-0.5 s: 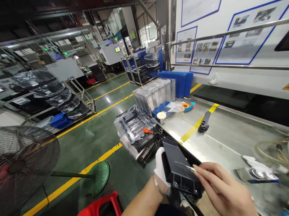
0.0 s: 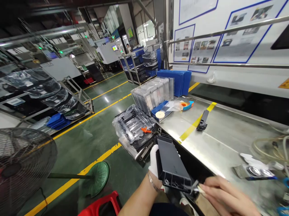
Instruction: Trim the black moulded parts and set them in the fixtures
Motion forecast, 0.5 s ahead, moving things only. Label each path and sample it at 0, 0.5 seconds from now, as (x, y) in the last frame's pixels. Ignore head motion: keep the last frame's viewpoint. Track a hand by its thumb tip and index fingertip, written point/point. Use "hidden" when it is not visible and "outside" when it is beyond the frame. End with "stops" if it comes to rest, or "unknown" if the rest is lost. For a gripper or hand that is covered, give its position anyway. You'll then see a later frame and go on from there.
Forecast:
thin metal trimming knife: (197, 189) (190, 179)
right hand: (206, 193)/(198, 189) (203, 189)/(195, 185)

